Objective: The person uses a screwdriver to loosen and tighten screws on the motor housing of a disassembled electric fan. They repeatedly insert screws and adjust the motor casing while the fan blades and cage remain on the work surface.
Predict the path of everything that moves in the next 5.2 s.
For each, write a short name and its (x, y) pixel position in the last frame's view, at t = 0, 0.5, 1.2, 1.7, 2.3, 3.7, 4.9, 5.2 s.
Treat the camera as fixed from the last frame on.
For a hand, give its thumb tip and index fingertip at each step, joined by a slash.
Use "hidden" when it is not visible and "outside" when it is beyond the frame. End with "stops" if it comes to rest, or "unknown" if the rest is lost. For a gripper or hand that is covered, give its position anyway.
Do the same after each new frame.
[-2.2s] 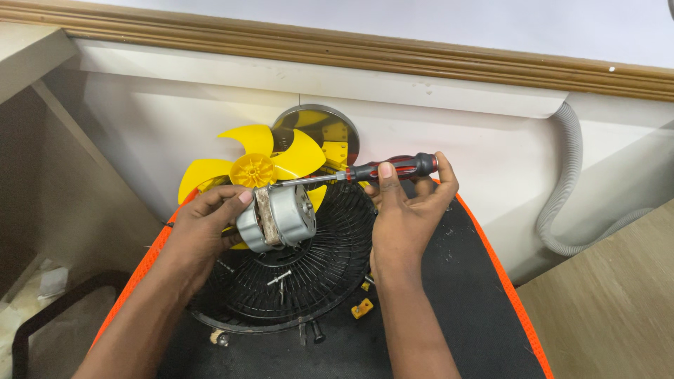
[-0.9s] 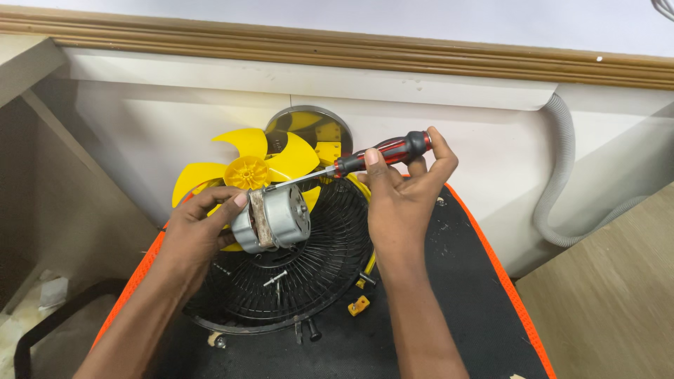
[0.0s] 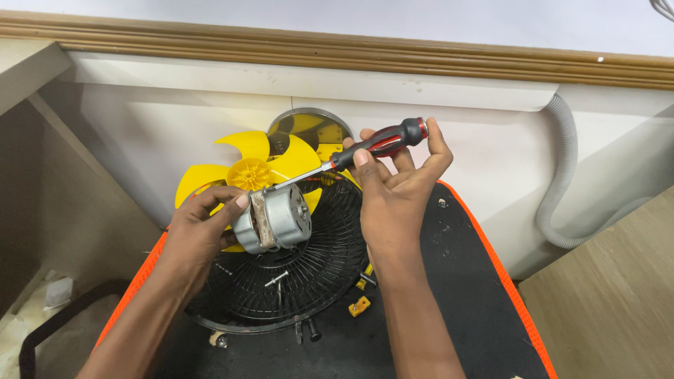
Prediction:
red and black screwdriver: (348, 159) (351, 169) (352, 167) (350, 164) (351, 169) (351, 168) (335, 246) (324, 258)
right hand: (360, 154)/(423, 122) (365, 162)/(428, 143) (368, 159)/(429, 145) (368, 160)/(428, 132) (368, 160)/(423, 148) (368, 155)/(427, 146) (340, 199)/(370, 174) (325, 225)/(344, 193)

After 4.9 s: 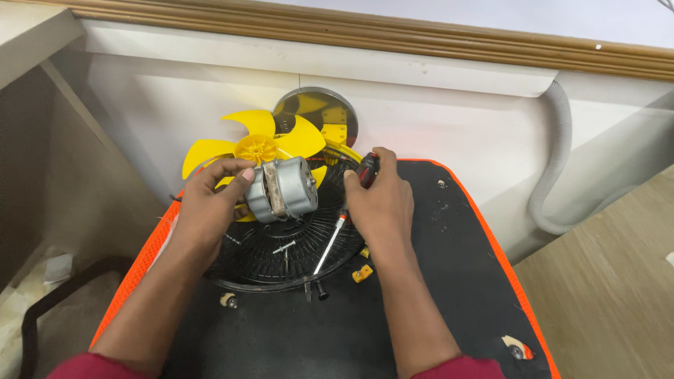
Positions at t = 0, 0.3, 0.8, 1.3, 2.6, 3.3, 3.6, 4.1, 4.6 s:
red and black screwdriver: (345, 212) (335, 223) (299, 230) stops
silver fan motor: (281, 189) (279, 189) (276, 189) (272, 189) (275, 196) (270, 181) stops
long silver bolt: (283, 247) (283, 247) (283, 248) (279, 248) (265, 173) (268, 180) stops
left hand: (250, 175)/(253, 173) (250, 175)/(254, 172) (244, 172)/(249, 176) (240, 172)/(241, 170) (264, 182)/(259, 172) (260, 177)/(263, 181) (256, 172)/(265, 176) (268, 189)/(266, 176) (264, 186)/(264, 175)
right hand: (348, 173)/(377, 151) (333, 198)/(351, 169) (291, 248)/(290, 238) (292, 247)/(292, 245) (279, 166)/(284, 173) (268, 175)/(279, 188) (275, 185)/(281, 191) (278, 180)/(281, 180) (279, 185)/(284, 191)

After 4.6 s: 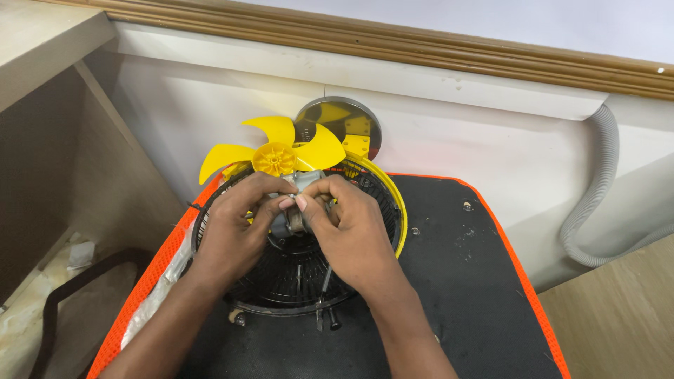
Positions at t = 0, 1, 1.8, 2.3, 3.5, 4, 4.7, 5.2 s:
long silver bolt: (293, 196) hidden (286, 207) (284, 209) (293, 212) stops
left hand: (287, 201)/(288, 191) (285, 203)/(289, 193) (273, 210)/(279, 202) (276, 213)/(280, 203) (277, 213)/(281, 203) (274, 211)/(276, 202) stops
right hand: (303, 204)/(308, 208) (297, 201)/(292, 206) (289, 210)/(289, 209) (287, 213)/(293, 217) (292, 220)/(301, 219) (285, 216)/(290, 210) (288, 217)/(297, 216) (283, 214)/(293, 218)

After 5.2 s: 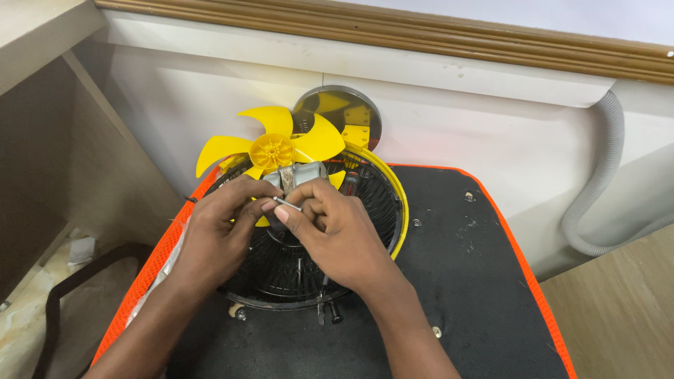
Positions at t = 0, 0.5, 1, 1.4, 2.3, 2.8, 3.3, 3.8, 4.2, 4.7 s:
long silver bolt: (288, 204) (287, 204) (291, 202) (284, 206) (335, 169) (353, 174) (347, 168) (349, 168) stops
left hand: (269, 205)/(273, 194) (269, 204)/(274, 194) (272, 206)/(273, 194) (271, 197)/(269, 212) (254, 185)/(250, 190) (245, 195)/(251, 191) (257, 214)/(255, 205) (259, 211)/(260, 203) (263, 204)/(255, 206) (258, 203)/(258, 198)
right hand: (279, 209)/(290, 212) (278, 210)/(279, 204) (285, 209)/(288, 199) (280, 211)/(282, 199) (336, 172)/(333, 168) (343, 180)/(339, 163) (336, 192)/(329, 169) (337, 193)/(336, 178) (342, 190)/(343, 180) (335, 190)/(335, 176)

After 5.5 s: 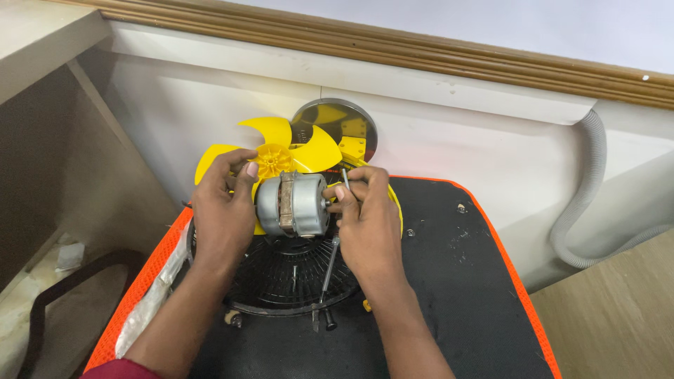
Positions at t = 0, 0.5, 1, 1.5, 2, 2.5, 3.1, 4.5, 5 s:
long silver bolt: (345, 179) (301, 180) (283, 184) (298, 177) (295, 179) (294, 177) (295, 177) hidden (286, 179)
left hand: (255, 167)/(255, 157) (268, 177)/(262, 176) (270, 179)/(265, 183) (271, 180)/(267, 183) (271, 181)/(267, 186) (270, 181)/(265, 186) (266, 181)/(262, 186) (237, 172)/(241, 155) (238, 170)/(244, 168)
right hand: (341, 185)/(350, 178) (317, 184)/(317, 183) (297, 186)/(290, 181) (314, 177)/(307, 173) (310, 176)/(305, 176) (309, 171)/(311, 171) (308, 171)/(307, 171) (292, 198)/(295, 168) (327, 193)/(346, 174)

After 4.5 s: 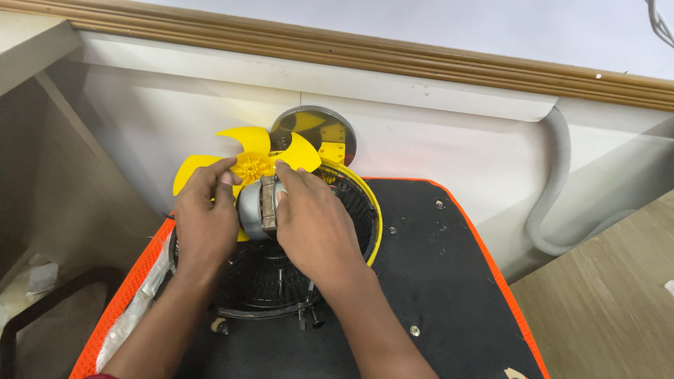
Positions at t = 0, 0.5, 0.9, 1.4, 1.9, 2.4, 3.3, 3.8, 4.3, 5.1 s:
red and black screwdriver: (312, 284) (312, 284) (327, 246) (349, 178) (367, 167) (375, 167) (383, 168) (380, 166) (373, 157) (370, 159)
silver fan motor: (269, 207) (269, 207) (269, 207) (269, 207) (269, 207) (282, 204) stops
left hand: (228, 174)/(231, 158) (228, 173)/(234, 171) (242, 177)/(237, 173) (242, 178)/(243, 175) (246, 183)/(245, 177) (252, 175)/(256, 181) (262, 174)/(267, 181) (259, 173)/(262, 182) (254, 183)/(258, 184) (246, 186)/(260, 188)
right hand: (283, 197)/(285, 169) (316, 193)/(333, 175) (326, 200)/(349, 177) (366, 161)/(387, 155) (385, 162)/(416, 163) (391, 163)/(424, 160) (393, 162)/(431, 157) (387, 159)/(433, 155) (386, 158)/(430, 137) (383, 159)/(431, 141)

